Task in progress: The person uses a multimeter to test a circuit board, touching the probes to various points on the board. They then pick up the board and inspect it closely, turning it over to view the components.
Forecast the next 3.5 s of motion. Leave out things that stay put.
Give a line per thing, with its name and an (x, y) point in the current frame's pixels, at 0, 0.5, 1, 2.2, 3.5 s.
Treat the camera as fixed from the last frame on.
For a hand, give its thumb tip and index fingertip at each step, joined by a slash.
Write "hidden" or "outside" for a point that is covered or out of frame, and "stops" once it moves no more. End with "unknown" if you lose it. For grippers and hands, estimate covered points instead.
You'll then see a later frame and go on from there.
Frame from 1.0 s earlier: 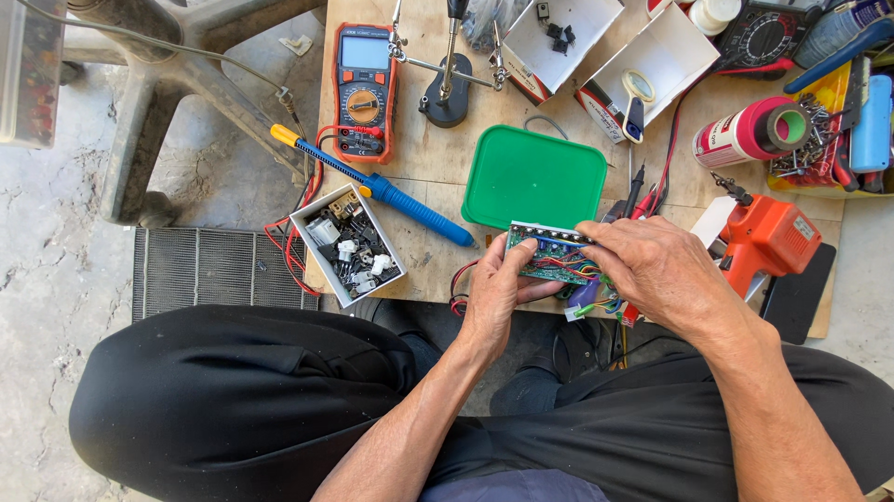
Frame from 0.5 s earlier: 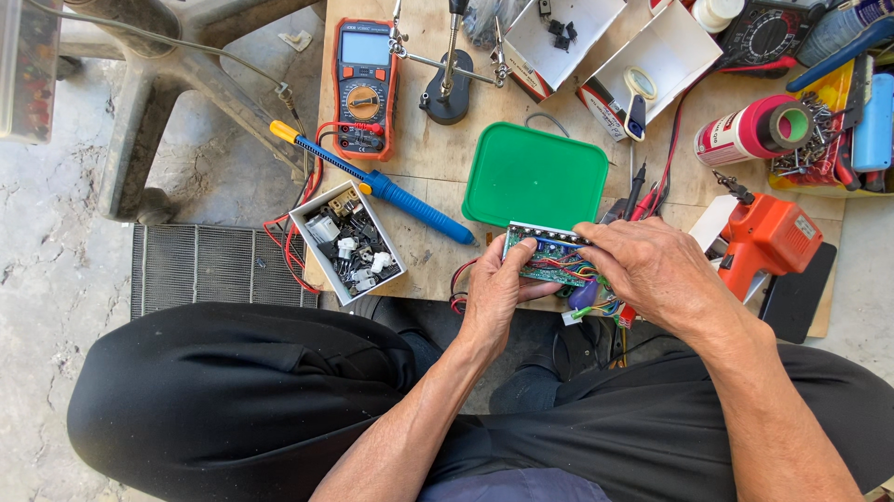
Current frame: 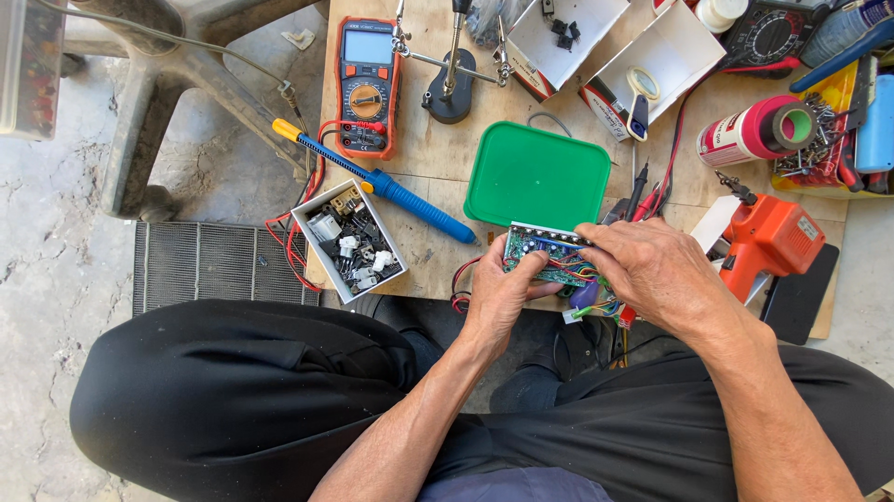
left hand: (543, 253)/(540, 237) (541, 256)/(539, 242) (544, 255)/(536, 236) (558, 252)/(553, 226) (561, 248)/(560, 225)
right hand: (585, 256)/(578, 229) (579, 253)/(576, 232) (579, 246)/(573, 230) (587, 256)/(605, 238) (584, 243)/(608, 234)

